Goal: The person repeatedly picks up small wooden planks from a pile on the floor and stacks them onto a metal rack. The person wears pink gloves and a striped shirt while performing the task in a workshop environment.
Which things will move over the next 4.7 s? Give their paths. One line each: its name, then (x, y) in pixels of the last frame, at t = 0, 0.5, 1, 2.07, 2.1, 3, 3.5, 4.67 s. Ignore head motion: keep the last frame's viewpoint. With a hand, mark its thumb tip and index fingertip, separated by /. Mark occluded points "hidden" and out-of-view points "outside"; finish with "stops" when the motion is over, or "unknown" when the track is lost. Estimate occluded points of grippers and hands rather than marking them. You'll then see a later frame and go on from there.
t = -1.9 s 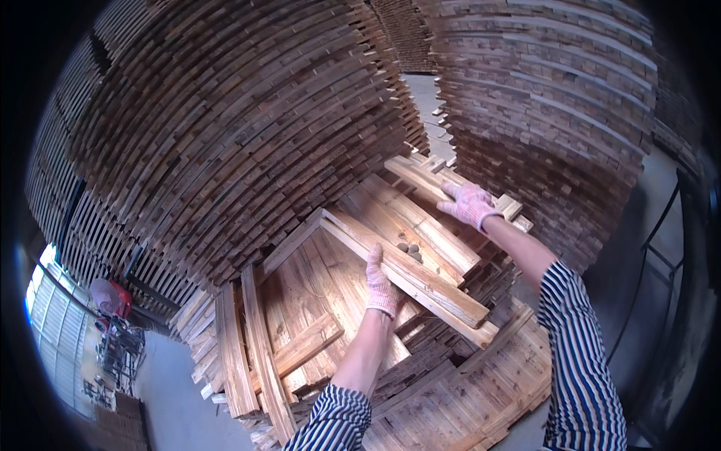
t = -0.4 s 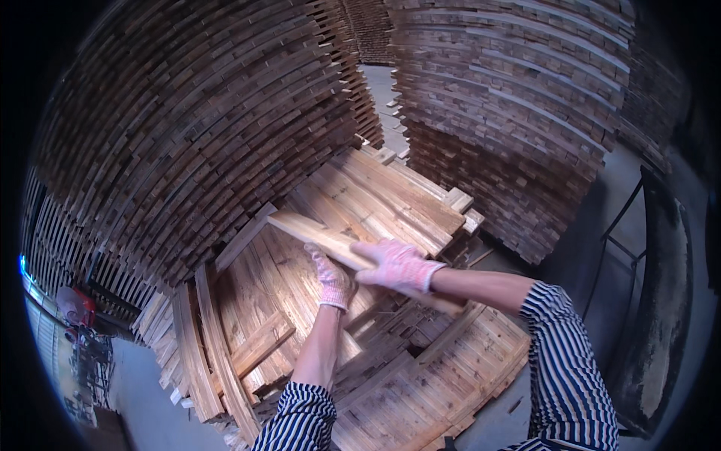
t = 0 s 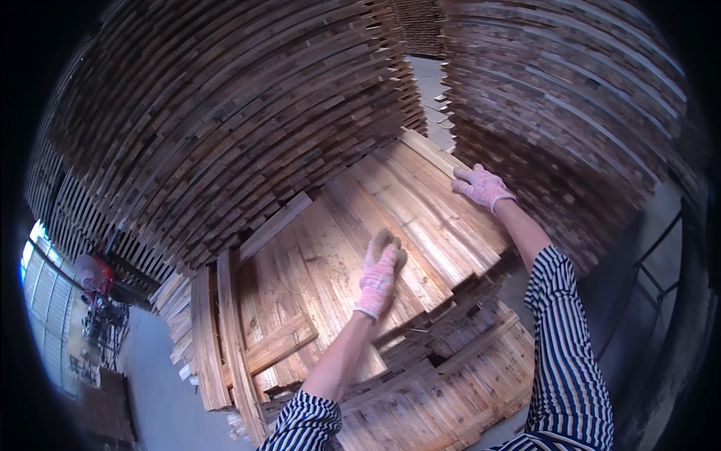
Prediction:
pale wooden plank: (464, 180) (486, 199) (459, 178) (459, 178) (459, 178) (459, 178) (459, 178) hidden
long brown wooden plank: (234, 344) (234, 344) (234, 344) (234, 344) (234, 344) (262, 346) (272, 342) (356, 203)
left hand: (395, 244)/(386, 231) (396, 232)/(385, 216) (384, 336)/(382, 299) outside outside (205, 369)/(207, 360) (202, 308)/(219, 310) (205, 339)/(200, 328)
right hand: (457, 186)/(457, 173) (427, 183)/(431, 163) (434, 378)/(459, 351) outside/(325, 441) outside (241, 343)/(252, 316) (241, 339)/(250, 308) (394, 204)/(375, 182)

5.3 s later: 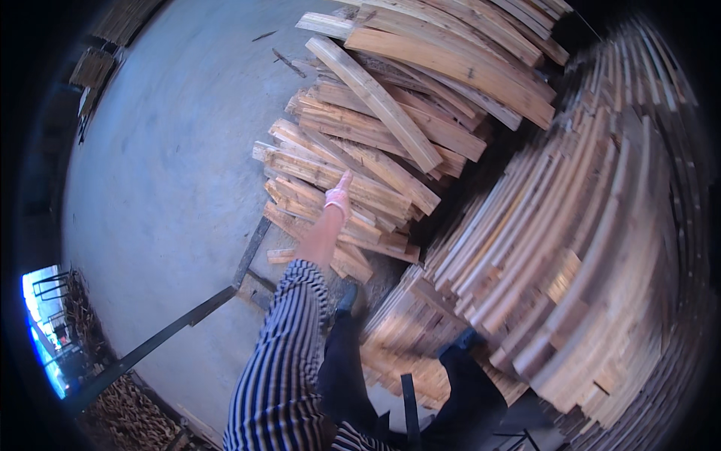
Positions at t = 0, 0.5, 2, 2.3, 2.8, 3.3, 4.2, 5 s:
short speckled wooden plank: (321, 171) (302, 203) (605, 366) (606, 374) (611, 382) stops
long tan wooden plank: (336, 186) (309, 235) (657, 255) (665, 289) hidden (611, 244) (630, 296) (630, 296)
bundle of wooden planks: hidden hidden hidden hidden hidden (314, 250) (314, 250) (312, 229)
left hand: (351, 184)/(336, 184) (306, 229)/(319, 226) (567, 317)/(569, 228) (581, 348)/(590, 258) (660, 380)/(642, 364) (595, 197)/(571, 155) (321, 230)/(318, 230) (324, 237)/(327, 238)
right hand: (511, 427)/(537, 419) (482, 430)/(501, 410) (618, 389)/(623, 378) (621, 388)/(626, 379) (652, 376)/(661, 339) (639, 242)/(649, 231) (371, 310)/(391, 281) (357, 233)/(355, 222)

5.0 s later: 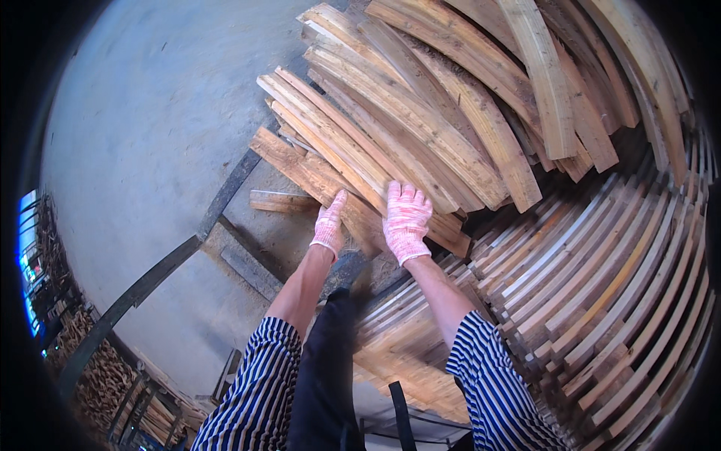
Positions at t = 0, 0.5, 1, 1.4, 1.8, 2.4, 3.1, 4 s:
bundle of wooden planks: (332, 175) (341, 187) (286, 242) (380, 277) (521, 361) hidden hidden (668, 389)
left hand: (345, 188)/(346, 188) (342, 197)/(345, 193) (288, 250)/(282, 243) (354, 273)/(372, 265) outside/(411, 415) unknown
right hand: (401, 198)/(402, 180) (396, 200)/(413, 171) (399, 207)/(411, 168) (412, 344)/(401, 321) outside/(506, 406) unknown

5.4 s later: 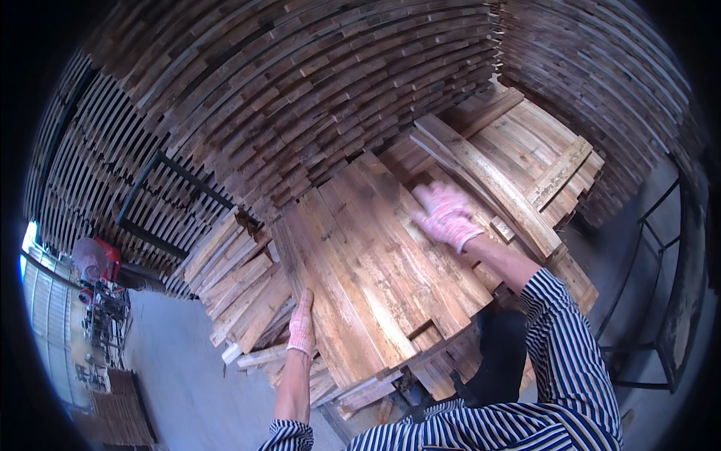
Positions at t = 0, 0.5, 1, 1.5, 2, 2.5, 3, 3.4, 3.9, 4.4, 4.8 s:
small bundle of wooden planks: hidden hidden hidden (358, 390) (373, 391) (385, 386) (381, 405) (324, 436) (164, 349) (317, 211) (425, 248)
left hand: (307, 290)/(316, 292) (309, 290)/(320, 292) (312, 295)/(317, 295) (323, 401)/(324, 400) (357, 400)/(370, 395) (371, 393)/(379, 384) (371, 412)/(380, 403) (310, 450)/(315, 431) (206, 378)/(209, 345) (300, 219)/(315, 194) (387, 196)/(411, 193)
right hand: (420, 210)/(428, 182) (426, 202)/(433, 188) (444, 175)/(446, 164) (410, 349)/(400, 344) (400, 401)/(398, 390) (386, 377)/(391, 358) (375, 426)/(383, 409) outside/(339, 431) (236, 439)/(177, 370) (330, 279)/(349, 198) (493, 172)/(497, 148)

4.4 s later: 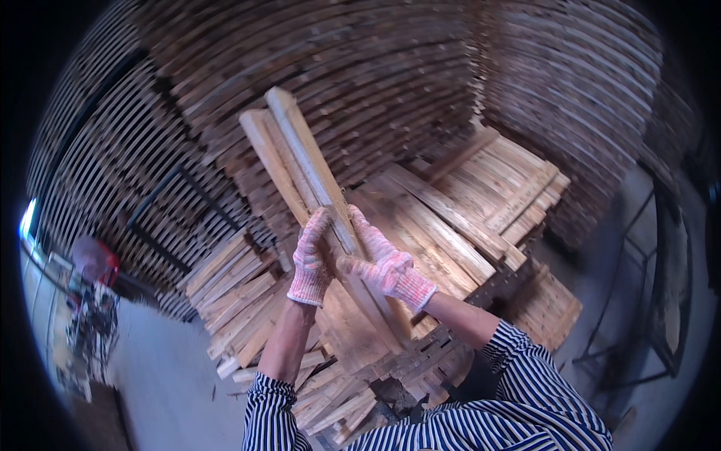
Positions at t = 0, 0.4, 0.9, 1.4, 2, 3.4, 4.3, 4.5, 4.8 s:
small bundle of wooden planks: (329, 220) (413, 258) (407, 254) (436, 227) (459, 172) hidden hidden hidden hidden
bundle of pale wooden planks: hidden hidden hidden hidden hidden (343, 420) (356, 431) (351, 432) (346, 429)
left hand: (322, 216)/(331, 203) (379, 217)/(397, 217) (374, 223)/(397, 222) (406, 197)/(427, 202) (470, 216)/(447, 195) (361, 428)/(368, 429) (374, 432)/(375, 430) (370, 429)/(372, 426) (370, 427)/(374, 424)
right hand: (341, 264)/(355, 208) (462, 197)/(465, 179) (445, 205)/(447, 196) (454, 195)/(455, 177) (478, 175)/(475, 166) (396, 410)/(404, 399) (408, 414)/(417, 404) (374, 417)/(370, 406) (381, 424)/(371, 412)

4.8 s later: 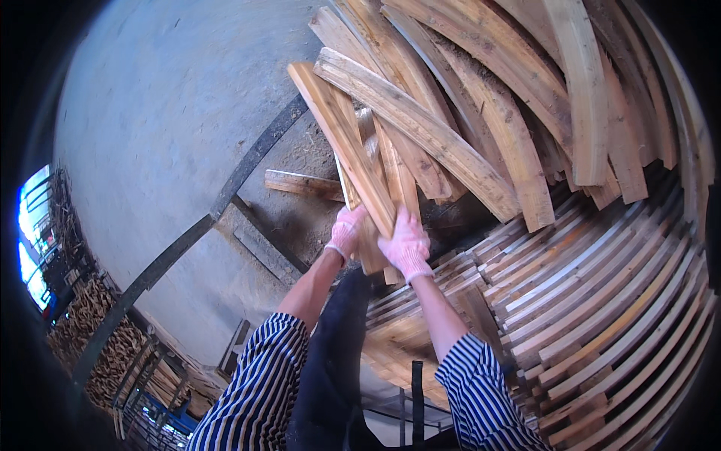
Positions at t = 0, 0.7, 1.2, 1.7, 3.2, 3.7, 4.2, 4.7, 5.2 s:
bundle of pale wooden planks: (358, 169) (386, 286) (395, 409) hidden outside outside outside outside outside
left hand: (368, 206)/(371, 206) (389, 319)/(360, 294) (339, 394)/(392, 373) unknown
right hand: (379, 241)/(404, 209) (382, 343)/(389, 313) outside/(412, 395) unknown

